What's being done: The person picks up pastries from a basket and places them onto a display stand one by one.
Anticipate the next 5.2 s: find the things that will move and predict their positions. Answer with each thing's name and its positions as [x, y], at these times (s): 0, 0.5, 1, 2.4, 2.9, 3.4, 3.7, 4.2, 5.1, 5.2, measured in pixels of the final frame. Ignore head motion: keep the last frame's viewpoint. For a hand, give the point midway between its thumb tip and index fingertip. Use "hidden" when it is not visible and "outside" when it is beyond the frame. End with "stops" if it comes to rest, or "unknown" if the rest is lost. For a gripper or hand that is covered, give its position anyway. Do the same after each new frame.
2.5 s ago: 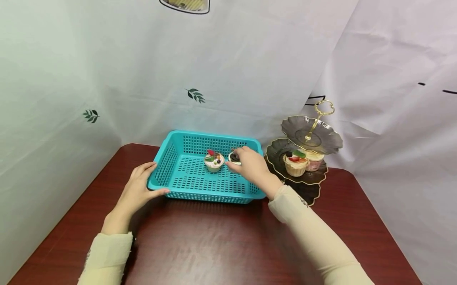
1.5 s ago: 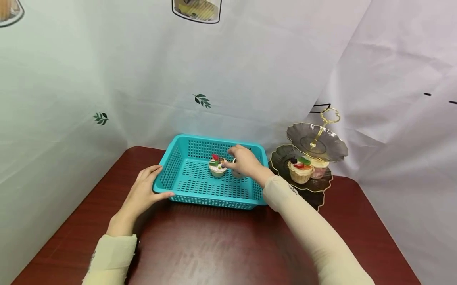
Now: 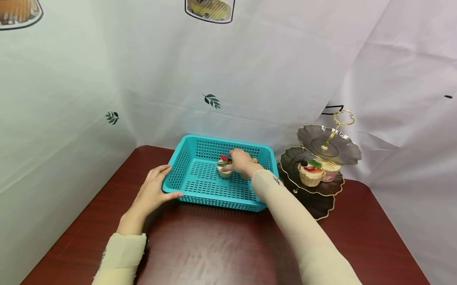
cream cupcake with mixed fruit topping: [225, 166] [225, 167] [224, 166] [224, 160] [222, 159] [224, 162] [225, 165] [230, 170] [251, 176] [255, 176]
right hand: [220, 163] [221, 166] [221, 170] [220, 163] [218, 159] [219, 162] [221, 165] [225, 171] [246, 175] [249, 175]

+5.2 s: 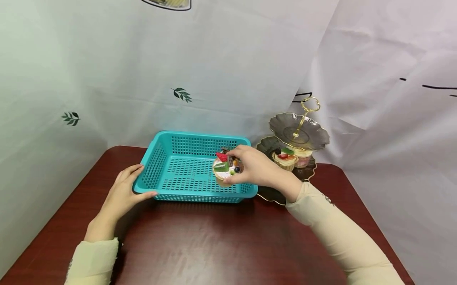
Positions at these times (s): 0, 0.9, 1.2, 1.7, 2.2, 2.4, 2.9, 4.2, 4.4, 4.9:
cream cupcake with mixed fruit topping: [226, 170] [252, 161] [265, 152] [290, 129] [296, 128] stops
right hand: [221, 169] [249, 161] [264, 150] [290, 128] [296, 125] [294, 130] [293, 130] [293, 126] [294, 125] [299, 119]

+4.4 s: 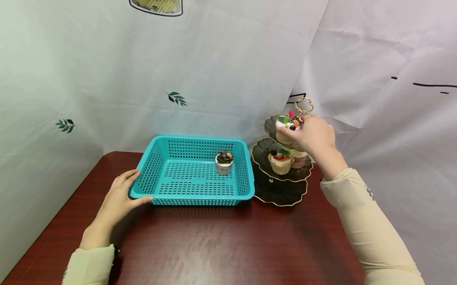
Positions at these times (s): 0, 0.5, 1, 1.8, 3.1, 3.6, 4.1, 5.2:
right hand: [288, 126] [293, 120] [295, 112] [252, 130] [216, 148] [216, 153] [218, 156] [219, 161]

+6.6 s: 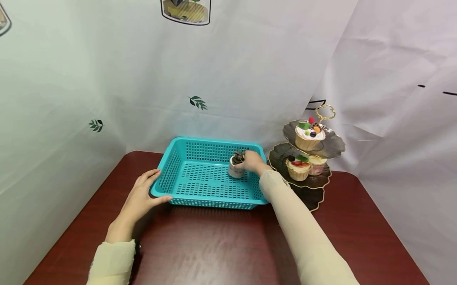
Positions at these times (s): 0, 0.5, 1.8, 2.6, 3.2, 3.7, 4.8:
chocolate-topped pastry in a pink cup: [237, 165] [238, 166] [236, 166] [240, 168] [245, 168] [255, 164] [273, 167]
right hand: [234, 164] [234, 163] [233, 164] [235, 165] [241, 165] [252, 163] [271, 164]

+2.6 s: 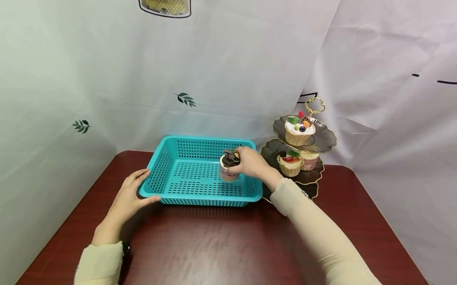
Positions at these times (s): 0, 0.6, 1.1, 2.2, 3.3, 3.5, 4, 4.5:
chocolate-topped pastry in a pink cup: [230, 166] [234, 166] [244, 162] [261, 164] [290, 154] [297, 149] [322, 136] [334, 132]
right hand: [225, 163] [230, 163] [241, 160] [260, 161] [293, 149] [299, 145] [327, 132] [338, 126]

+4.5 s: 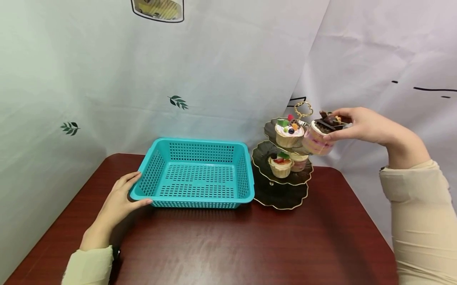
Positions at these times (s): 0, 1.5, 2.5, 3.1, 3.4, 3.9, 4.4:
chocolate-topped pastry in a pink cup: [321, 135] [317, 127] [313, 129] stops
right hand: [325, 129] [316, 125] [311, 126] [312, 125] [314, 123] [319, 122] [320, 123]

